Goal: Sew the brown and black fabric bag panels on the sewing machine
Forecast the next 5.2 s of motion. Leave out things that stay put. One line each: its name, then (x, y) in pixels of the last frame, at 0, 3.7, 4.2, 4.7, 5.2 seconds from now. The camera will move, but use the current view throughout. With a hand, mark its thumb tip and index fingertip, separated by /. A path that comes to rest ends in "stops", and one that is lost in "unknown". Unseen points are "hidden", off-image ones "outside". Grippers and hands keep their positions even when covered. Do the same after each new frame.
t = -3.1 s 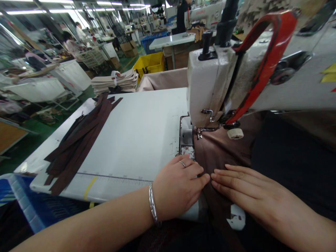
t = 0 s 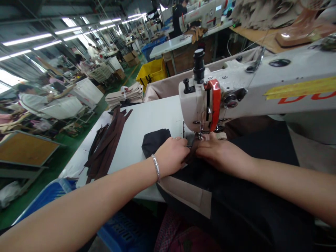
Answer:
black and brown fabric bag panel: (236, 185) (226, 192) (236, 194) (218, 181) (224, 185)
left hand: (185, 159)/(184, 159) (174, 181)/(175, 179) (158, 168)/(162, 181) (164, 118)/(167, 125) (196, 171)/(193, 149)
right hand: (203, 155)/(200, 159) (232, 194)/(237, 196) (217, 172)/(207, 172) (205, 160)/(197, 160) (202, 169)/(196, 159)

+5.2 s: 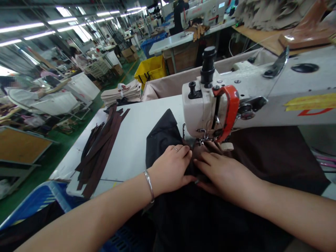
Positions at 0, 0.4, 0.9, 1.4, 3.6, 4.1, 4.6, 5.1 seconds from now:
black and brown fabric bag panel: (226, 196) (226, 198) (234, 192) (229, 206) (223, 200) (221, 197) (221, 189) (221, 182)
left hand: (196, 179)/(193, 155) (193, 164)/(195, 156) (203, 165)/(206, 160) (202, 174)/(204, 160) (209, 156)/(201, 163) (204, 174)/(207, 167) (201, 164)/(203, 158) (201, 163)/(203, 155)
right hand: (202, 177)/(196, 166) (211, 171)/(205, 173) (219, 171)/(212, 170) (215, 184)/(208, 181) (216, 186)/(205, 180) (217, 180)/(207, 167) (215, 170)/(205, 158) (212, 159)/(208, 157)

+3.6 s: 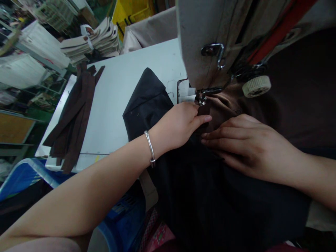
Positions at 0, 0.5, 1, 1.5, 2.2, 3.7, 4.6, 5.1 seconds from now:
black and brown fabric bag panel: (226, 168) (223, 165) (223, 157) (224, 149) (223, 148) (221, 147) (218, 150) (215, 152)
left hand: (211, 118)/(200, 128) (203, 141)/(207, 134) (199, 130)/(202, 124) (199, 129)/(203, 120) (196, 118)/(197, 117) (198, 117)/(200, 110) (200, 107)/(195, 115) (205, 104)/(190, 118)
right hand: (218, 153)/(205, 147) (219, 147)/(207, 133) (217, 135)/(206, 122) (215, 122)/(209, 120) (209, 118)/(202, 115) (211, 115)/(202, 112) (211, 125)/(200, 126) (215, 127)/(201, 127)

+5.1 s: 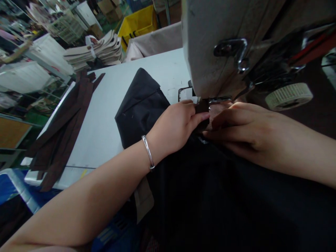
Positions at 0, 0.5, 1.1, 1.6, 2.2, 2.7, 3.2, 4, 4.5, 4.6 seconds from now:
black and brown fabric bag panel: (223, 172) (222, 170) (228, 170) (226, 166) (227, 163) (225, 161) (224, 161) (237, 172) (228, 173) (229, 173)
left hand: (210, 114)/(193, 129) (210, 114)/(198, 126) (205, 141)/(208, 134) (203, 134)/(204, 131) (200, 130)/(204, 127) (197, 127)/(204, 126) (188, 109)/(194, 112) (196, 117)/(196, 118) (194, 114)/(200, 113) (197, 118)/(199, 118)
right hand: (222, 141)/(205, 139) (222, 141)/(204, 138) (226, 144)/(209, 136) (226, 136)/(209, 130) (228, 132)/(210, 127) (228, 128)/(209, 123) (272, 152)/(257, 126) (235, 150)/(215, 134) (223, 158)/(206, 131) (219, 159)/(204, 131)

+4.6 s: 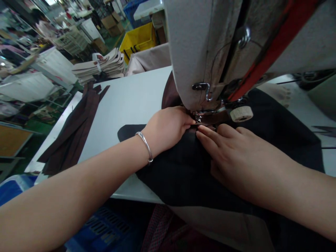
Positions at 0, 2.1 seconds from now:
black and brown fabric bag panel: (218, 172) (230, 164)
left hand: (190, 125)/(193, 125) (195, 141)/(203, 130)
right hand: (210, 159)/(197, 136) (241, 126)/(230, 133)

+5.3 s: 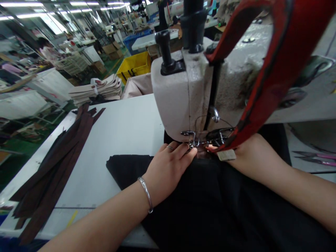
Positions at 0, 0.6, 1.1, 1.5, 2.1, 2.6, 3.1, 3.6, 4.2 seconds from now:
black and brown fabric bag panel: (223, 193) (225, 194) (223, 193) (217, 191) (215, 193) (215, 192) stops
right hand: (213, 152)/(209, 153) (211, 144)/(209, 143) unknown

